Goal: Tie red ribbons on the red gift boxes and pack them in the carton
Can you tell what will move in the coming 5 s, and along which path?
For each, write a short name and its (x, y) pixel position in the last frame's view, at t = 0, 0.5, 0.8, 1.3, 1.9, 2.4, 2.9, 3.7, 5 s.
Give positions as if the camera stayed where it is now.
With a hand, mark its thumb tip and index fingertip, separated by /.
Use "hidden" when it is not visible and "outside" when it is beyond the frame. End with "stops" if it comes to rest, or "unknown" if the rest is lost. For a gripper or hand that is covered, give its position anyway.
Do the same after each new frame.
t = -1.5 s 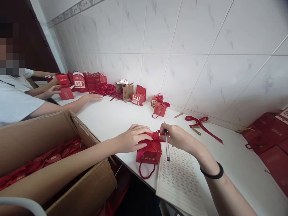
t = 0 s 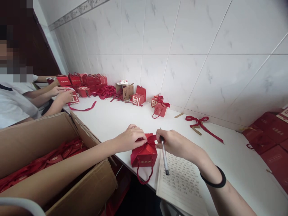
red gift box with cord handle: (144, 154) (144, 153) (144, 153) (144, 153) (147, 147) (148, 147) (147, 148) (143, 153) (142, 153)
clear pen with black grip: (164, 155) (163, 157) (162, 159) (164, 161) (138, 174) (133, 159) (132, 163) (159, 154) (160, 166)
left hand: (146, 141)/(145, 144) (144, 142)/(140, 143) stops
right hand: (160, 144)/(162, 144) (160, 145)/(161, 146) (160, 146)/(161, 148) (161, 146)/(161, 149) (139, 159)/(135, 164) (137, 161)/(133, 167) (135, 163)/(132, 170) (165, 140)/(159, 144) (164, 148)/(158, 152)

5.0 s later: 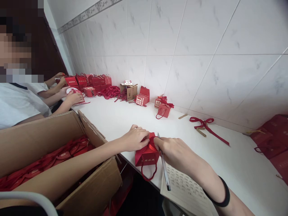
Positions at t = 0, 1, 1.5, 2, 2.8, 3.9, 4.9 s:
red gift box with cord handle: (147, 152) (146, 150) (145, 151) (145, 151) (148, 147) (148, 147) (147, 154)
clear pen with black grip: (164, 166) (163, 148) hidden hidden hidden hidden hidden
left hand: (148, 139)/(145, 142) (146, 137)/(144, 140) (146, 139)/(143, 141) (147, 138)/(143, 140) (146, 137)/(142, 140) (145, 139)/(143, 141) (146, 146)/(142, 144)
right hand: (168, 148)/(163, 151) (170, 138)/(165, 134) (160, 140)/(161, 146) (163, 144)/(164, 151) (140, 152)/(138, 157) (139, 156)/(138, 163) (153, 143)/(157, 148)

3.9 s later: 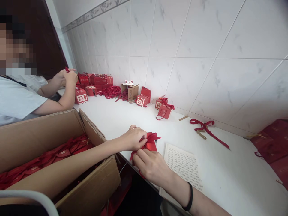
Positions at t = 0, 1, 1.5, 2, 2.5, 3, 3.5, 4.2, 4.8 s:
red gift box with cord handle: (148, 148) (147, 154) (145, 151) (146, 156) (146, 155) (146, 155) (151, 149) stops
left hand: (146, 139)/(143, 142) (146, 146)/(142, 144) (146, 146)/(142, 144) (146, 144)/(144, 144) stops
right hand: (139, 156)/(138, 163) (153, 143)/(157, 148) unknown

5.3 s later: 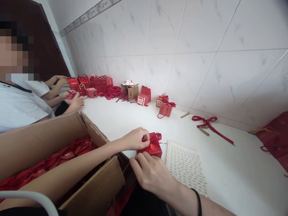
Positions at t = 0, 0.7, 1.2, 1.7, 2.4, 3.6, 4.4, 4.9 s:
red gift box with cord handle: (153, 149) (153, 148) (153, 148) (149, 153) (149, 154) (154, 150) stops
right hand: (138, 161)/(136, 164) (140, 159)/(139, 167) (138, 162)/(136, 167) (154, 144)/(161, 144) (162, 145)/(167, 150) (141, 155)/(137, 154) (142, 155)/(136, 152) (146, 154)/(140, 155)

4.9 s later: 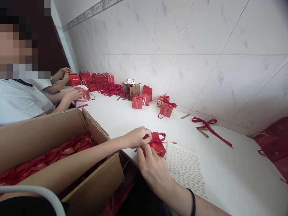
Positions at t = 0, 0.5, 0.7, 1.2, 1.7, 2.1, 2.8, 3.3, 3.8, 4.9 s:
red gift box with cord handle: (157, 148) (157, 148) (156, 148) (154, 148) (151, 153) (150, 154) (150, 150) (149, 151) stops
red satin ribbon: (155, 140) (156, 140) (155, 141) (154, 140) (152, 141) (153, 143) (150, 141) (150, 140) (144, 143) (147, 140)
left hand: (149, 139)/(148, 143) (151, 142)/(148, 143) (149, 143)/(148, 143) (149, 142)/(147, 143) (150, 143)/(148, 143) (150, 142)/(147, 142) (144, 134)/(139, 137) (143, 135)/(139, 139) (145, 134)/(141, 138) (145, 136)/(145, 138)
right hand: (147, 153)/(140, 154) (147, 154)/(141, 155) (144, 154)/(140, 158) (137, 158)/(136, 162) (158, 135)/(167, 143) (162, 150)/(171, 153) (154, 135)/(163, 142) (156, 138)/(165, 143) (145, 149)/(146, 142) (153, 148)/(154, 156)

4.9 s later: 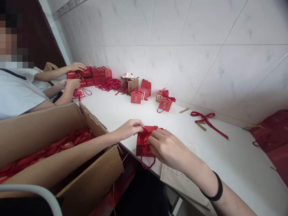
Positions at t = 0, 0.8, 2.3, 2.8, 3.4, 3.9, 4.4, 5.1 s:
red gift box with cord handle: (146, 144) (148, 138) (145, 146) (143, 148) (144, 146) (143, 147) (143, 150) (143, 150)
red satin ribbon: (146, 134) (147, 136) (147, 140) (146, 139) (146, 137) (144, 137) (145, 140) (145, 140)
left hand: (144, 131)/(143, 132) (147, 135)/(145, 136) (146, 141)/(144, 141) (146, 138)/(145, 139) (141, 128)/(132, 135) (141, 126)/(133, 132) (110, 90)/(111, 95) (142, 130)/(132, 137)
right hand: (152, 142)/(152, 149) (143, 148)/(143, 156) unknown

